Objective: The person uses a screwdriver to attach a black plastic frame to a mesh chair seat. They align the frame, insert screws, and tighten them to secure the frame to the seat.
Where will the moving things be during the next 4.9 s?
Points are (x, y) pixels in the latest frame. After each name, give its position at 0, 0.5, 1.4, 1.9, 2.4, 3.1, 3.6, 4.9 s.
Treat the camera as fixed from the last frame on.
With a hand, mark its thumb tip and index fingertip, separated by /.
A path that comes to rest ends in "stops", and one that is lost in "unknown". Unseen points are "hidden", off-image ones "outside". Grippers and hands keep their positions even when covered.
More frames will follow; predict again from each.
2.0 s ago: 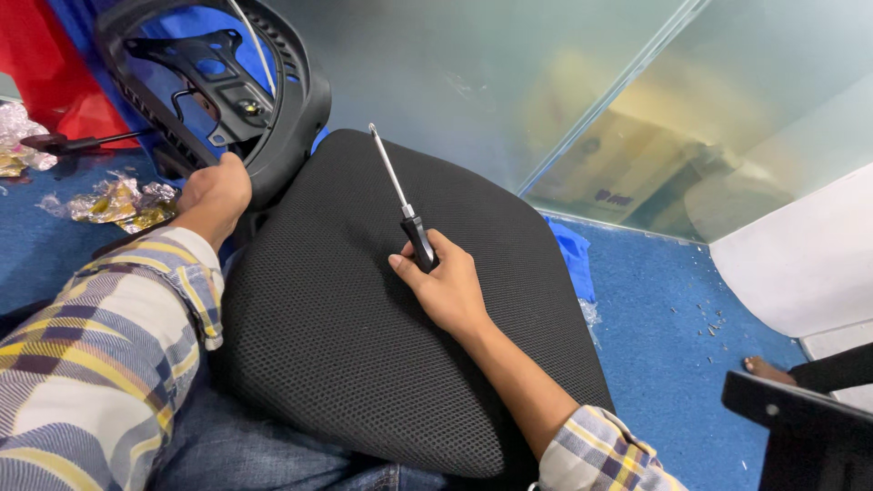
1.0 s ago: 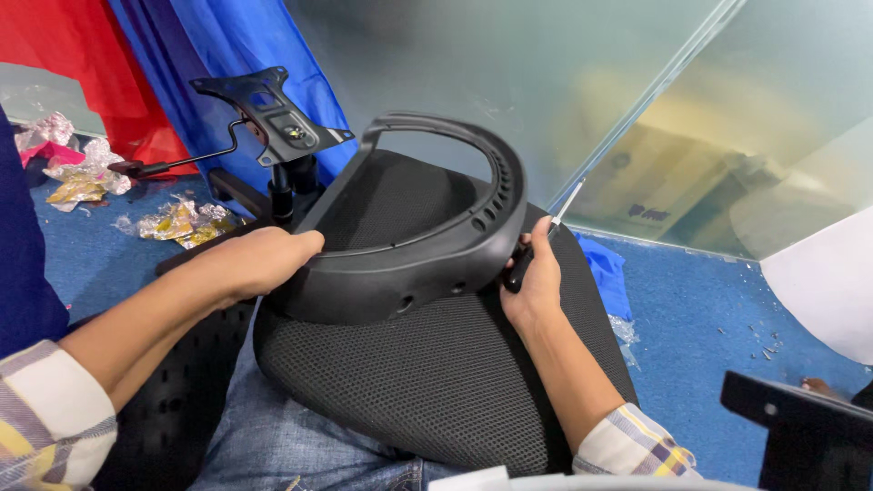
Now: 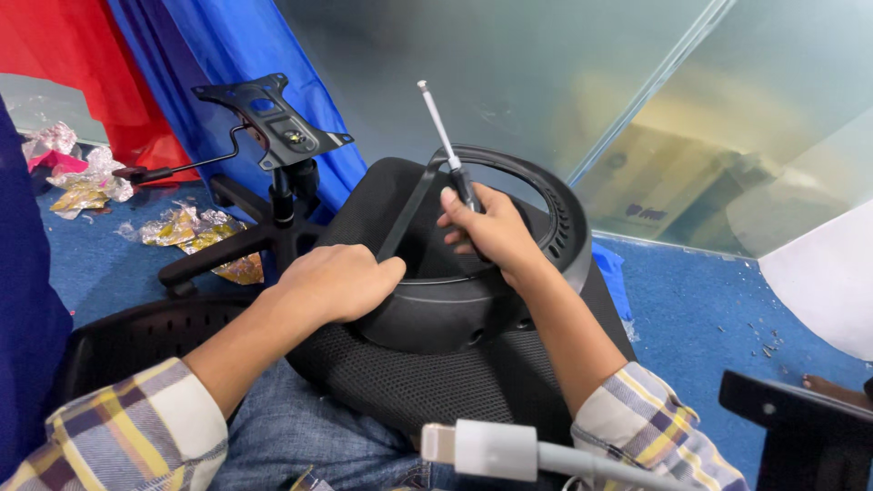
black-handled screwdriver: (456, 166) (426, 222) (474, 221) (460, 228) (521, 314) (585, 418) (557, 379) (622, 223)
black plastic armrest frame: (471, 252) (504, 261) (536, 272) (516, 274) (584, 315) (618, 331) (627, 335) (508, 283)
curved grey trim strip: hidden hidden (246, 255) (246, 255) (246, 255) (159, 228) (243, 255) (604, 201)
left hand: (389, 265)/(360, 285) (421, 272)/(391, 294) (288, 232)/(300, 236) (244, 239)/(249, 248) (213, 326)/(194, 324) (263, 330)/(247, 318) (235, 322)/(231, 329) (518, 283)/(493, 270)
right hand: (444, 190)/(444, 206) (432, 257)/(445, 261) (463, 255)/(471, 274) (447, 270)/(457, 291) (501, 389)/(509, 369) (553, 489)/(543, 411) (547, 478)/(547, 405) (583, 216)/(576, 227)

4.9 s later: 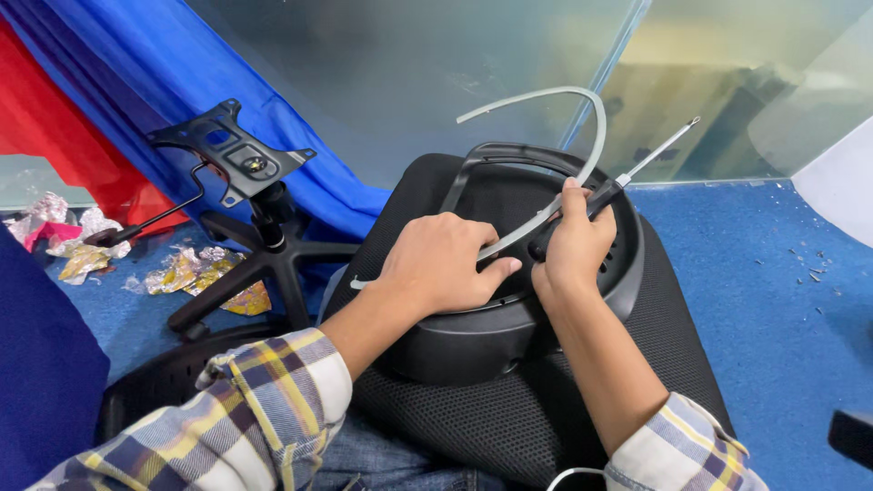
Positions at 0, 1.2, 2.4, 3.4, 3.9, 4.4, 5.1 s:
black-handled screwdriver: (621, 183) (616, 180) (563, 169) (529, 172) (520, 174) (523, 174) (523, 224)
black plastic armrest frame: (507, 266) (502, 258) (486, 265) (487, 265) (491, 264) (495, 263) (486, 261)
curved grey trim strip: (592, 164) (562, 175) (577, 240) (564, 243) (573, 244) (580, 243) (508, 279)
left hand: (515, 265)/(489, 254) (514, 292)/(479, 309) (407, 299)/(399, 295) (436, 313)/(396, 315) (440, 308)/(413, 304) (442, 314)/(414, 312) (410, 289)/(381, 294)
right hand: (578, 182)/(572, 194) (556, 195)/(562, 186) (521, 196)/(519, 203) (504, 205)/(497, 203) (497, 206)/(491, 207) (495, 207)/(491, 206) (526, 277)/(540, 267)

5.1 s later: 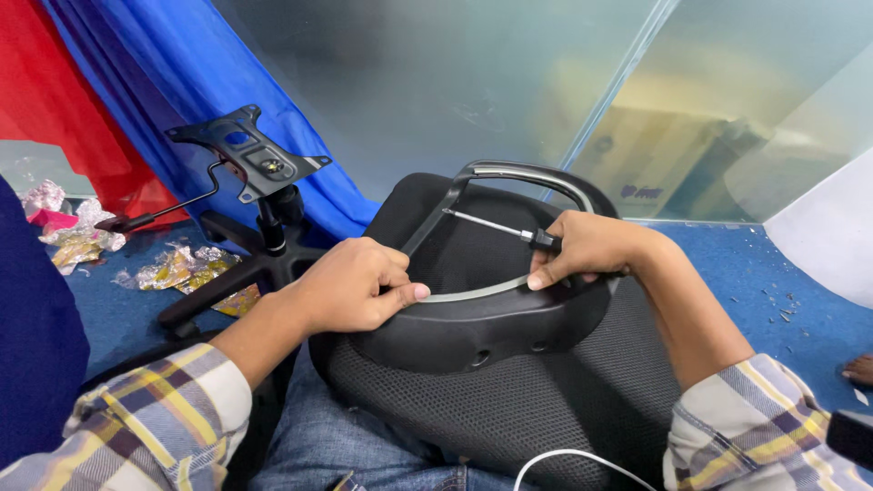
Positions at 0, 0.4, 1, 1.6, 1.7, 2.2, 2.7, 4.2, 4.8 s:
black-handled screwdriver: (529, 237) (488, 239) (524, 253) (520, 256) (530, 267) (535, 283) (542, 294) (530, 282) (596, 244)
black plastic armrest frame: (494, 270) (484, 277) (479, 277) (466, 272) (466, 271) (457, 270) stops
curved grey trim strip: (518, 282) (463, 275) (508, 292) (496, 299) (507, 304) (511, 324) (520, 335) (529, 338) (552, 342)
left hand: (422, 293)/(393, 298) (431, 277)/(411, 262) (422, 272)/(416, 266) (474, 299)/(465, 293) (461, 297)/(462, 289) (479, 312)/(464, 302) (475, 323)/(478, 314) (518, 341)/(490, 331) (538, 342)/(507, 329)
right hand: (532, 288)/(545, 279) (478, 289)/(520, 296) (523, 303)/(539, 305) (511, 311)/(525, 311) (531, 320)/(537, 319) (533, 338)/(540, 338) (548, 354)/(547, 347) (542, 343)/(550, 333) (568, 269)/(569, 282)

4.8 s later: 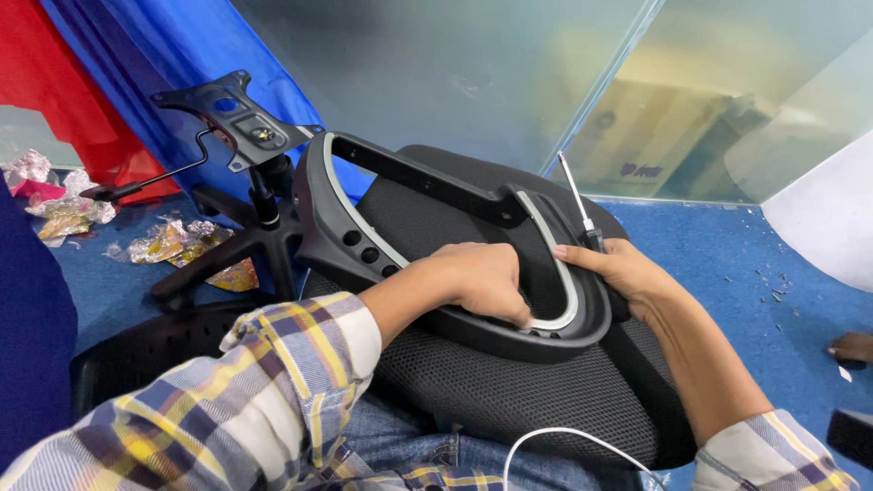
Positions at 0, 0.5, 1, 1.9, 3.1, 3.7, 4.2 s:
black-handled screwdriver: (589, 226) (585, 232) (586, 234) (587, 237) (604, 234) (609, 229) (646, 224)
black plastic armrest frame: (453, 245) (451, 251) (453, 249) (454, 249) (462, 247) (448, 244) (476, 175)
curved grey trim strip: (543, 325) (532, 333) (526, 333) (519, 339) (523, 334) (507, 337) (536, 292)
black mesh chair seat: (491, 307) (491, 307) (491, 307) (491, 307) (491, 307) (491, 307) (445, 298)
left hand: (529, 325)/(498, 311) (588, 300)/(569, 300) (545, 206)/(525, 238) (533, 196)/(521, 212) (533, 139)/(517, 155) (289, 192)/(274, 213) (317, 212)/(305, 242)
right hand: (561, 251)/(560, 265) (555, 256)/(552, 274) (553, 259)/(559, 272) (551, 263)/(552, 274) (572, 263)/(558, 261) (569, 256)/(561, 263) (602, 228)/(587, 249)

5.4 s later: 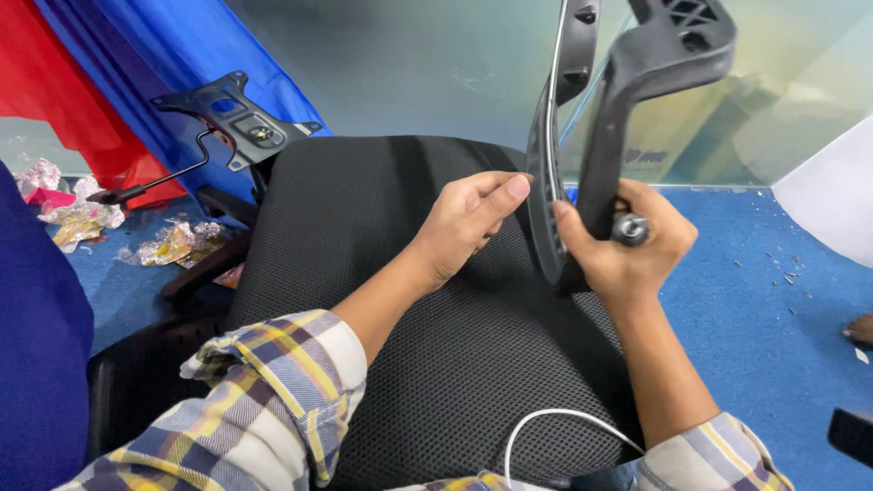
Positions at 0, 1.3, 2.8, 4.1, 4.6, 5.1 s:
black-handled screwdriver: (629, 229) (533, 172) (427, 177) (457, 148) (468, 154) (440, 172)
black plastic armrest frame: (600, 130) (496, 213) (490, 228) stops
left hand: (519, 186)/(530, 188) (393, 160)/(386, 196) (357, 176)/(422, 171) (409, 162)/(429, 186) (366, 139)/(379, 156) (383, 221)/(371, 224)
right hand: (566, 201)/(601, 187) (497, 199)/(491, 211) (423, 209)/(435, 202) (420, 179)/(418, 184) (432, 187)/(437, 198) (414, 211)/(422, 218)

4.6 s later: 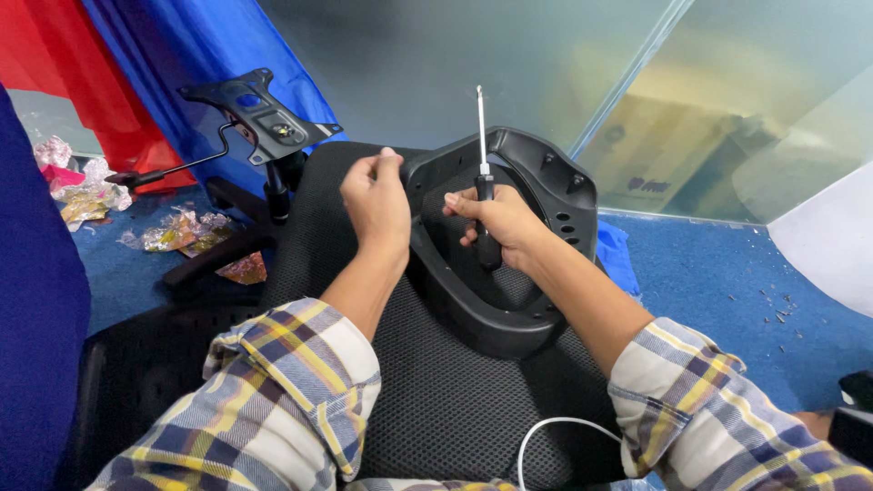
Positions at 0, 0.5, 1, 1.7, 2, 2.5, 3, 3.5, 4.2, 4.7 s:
black-handled screwdriver: (484, 170) (457, 185) (443, 182) (430, 196) (427, 209) (443, 172) (514, 140) (468, 173) stops
left hand: (395, 149)/(403, 166) (400, 227)/(388, 229) (406, 228)/(390, 235) (410, 227)/(395, 232) (411, 224)/(396, 224) (412, 226)/(394, 217) (412, 228)/(396, 232) stops
right hand: (449, 198)/(452, 209) (429, 219)/(436, 227) (422, 224)/(432, 227) (427, 224)/(431, 227) (427, 231)/(437, 236) (455, 215)/(433, 192) (568, 122)/(601, 113) (508, 127)/(547, 93) (506, 129)/(541, 96) (493, 125)/(539, 86)

